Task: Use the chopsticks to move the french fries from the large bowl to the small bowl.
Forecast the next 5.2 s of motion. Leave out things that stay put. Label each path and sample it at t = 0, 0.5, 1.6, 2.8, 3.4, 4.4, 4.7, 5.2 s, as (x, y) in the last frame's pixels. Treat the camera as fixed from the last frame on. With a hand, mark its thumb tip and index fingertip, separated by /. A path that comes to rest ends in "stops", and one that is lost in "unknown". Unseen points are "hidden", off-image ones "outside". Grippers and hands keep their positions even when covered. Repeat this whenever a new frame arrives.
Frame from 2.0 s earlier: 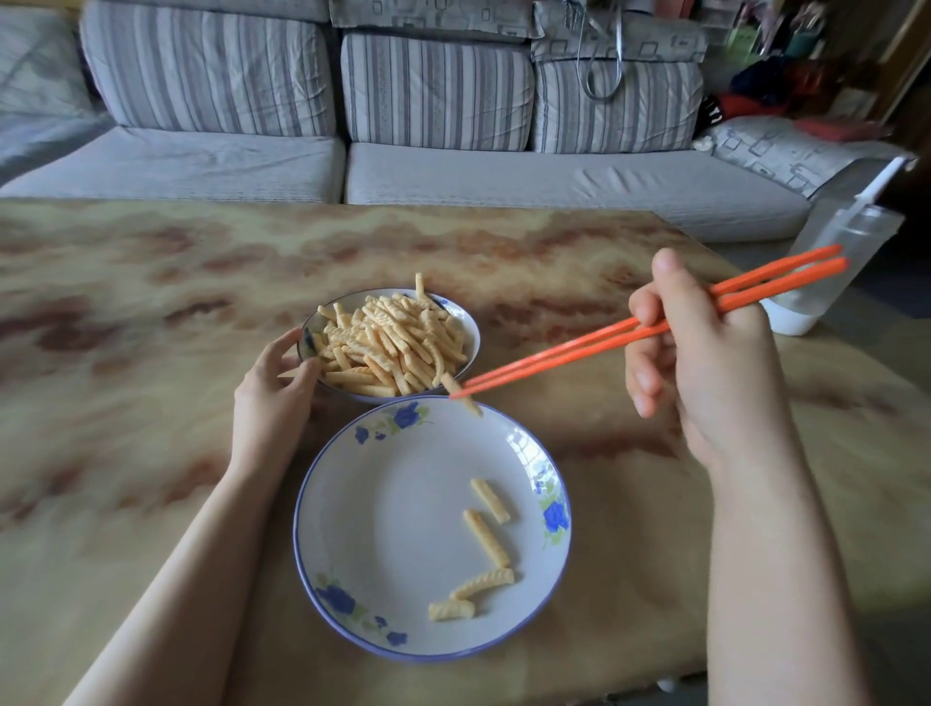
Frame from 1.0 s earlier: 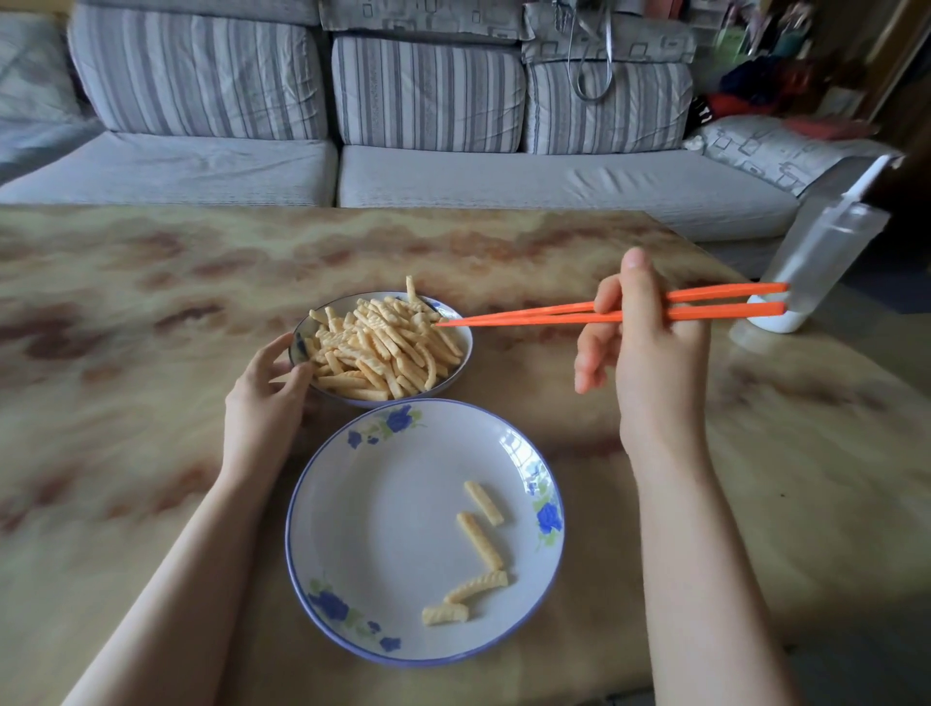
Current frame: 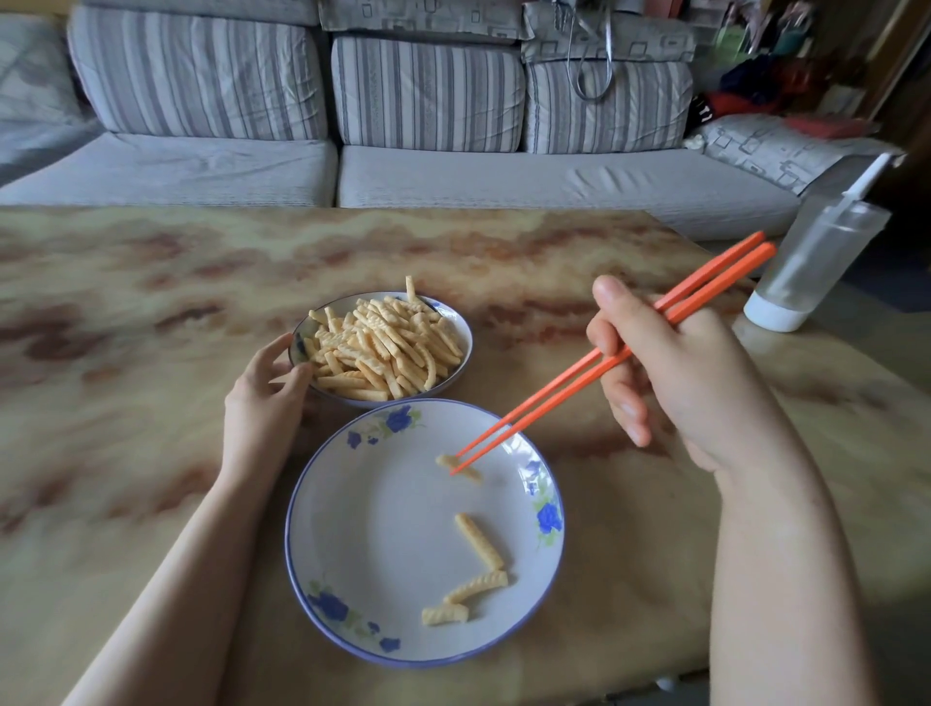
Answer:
pair of orange chopsticks: (614, 355) (585, 312) (627, 379) (572, 313) (587, 332) (616, 346) (606, 307) (561, 311)
french fry: (458, 467) (428, 317) hidden hidden hidden hidden hidden hidden
long french fry: (479, 542) (479, 542) (479, 542) (422, 322) hidden hidden hidden hidden
curved ridged french fry: (476, 585) (476, 585) (476, 585) (476, 585) (476, 585) (431, 437) (427, 327) hidden
right hand: (604, 279)/(610, 354) (611, 263)/(585, 312) (616, 303)/(639, 376) (598, 266)/(575, 313) (614, 262)/(606, 323) (634, 268)/(646, 332) (635, 253)/(618, 304) (590, 261)/(560, 313)

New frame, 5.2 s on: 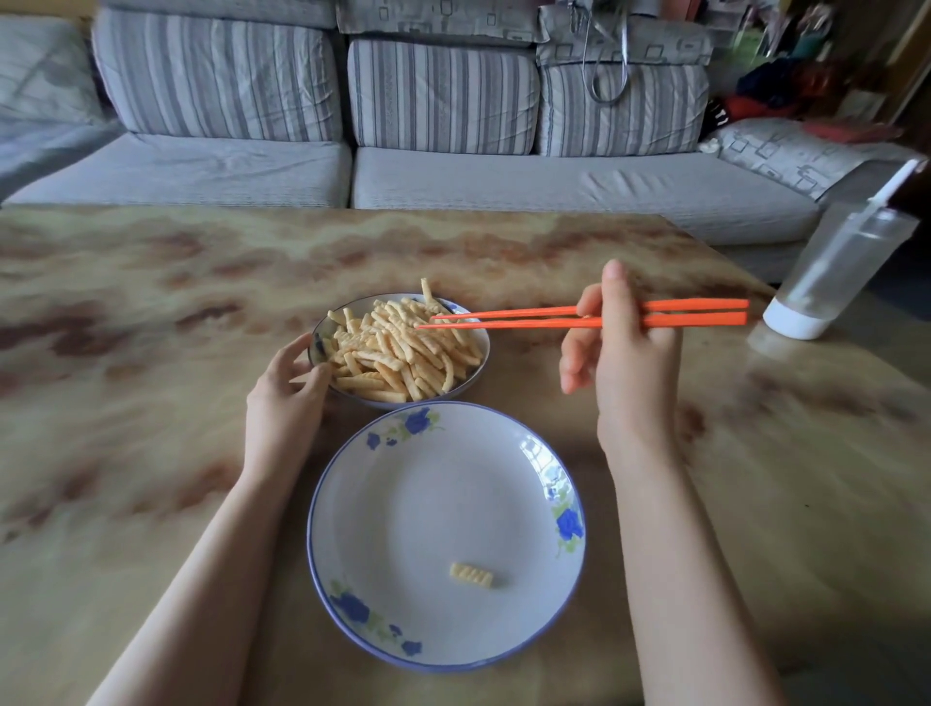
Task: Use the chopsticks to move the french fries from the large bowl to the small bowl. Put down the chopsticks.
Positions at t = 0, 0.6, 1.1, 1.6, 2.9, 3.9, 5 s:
pair of orange chopsticks: (585, 316) (630, 418) (614, 378) (591, 304) (613, 319) (618, 407) (610, 461)
short french fry: (471, 575) (471, 575) (443, 499) (425, 308) hidden hidden hidden
left hand: (324, 365)/(318, 331) (327, 364)/(321, 330) (324, 366)/(318, 331) (323, 366)/(317, 332) (290, 318)/(296, 305) (606, 356)/(616, 365) (612, 431)/(566, 394)
right hand: (615, 265)/(585, 318) (621, 339)/(651, 410) (617, 290)/(635, 367) (623, 256)/(599, 303) (668, 281)/(622, 322) (701, 444)/(683, 437) (609, 500)/(633, 483)

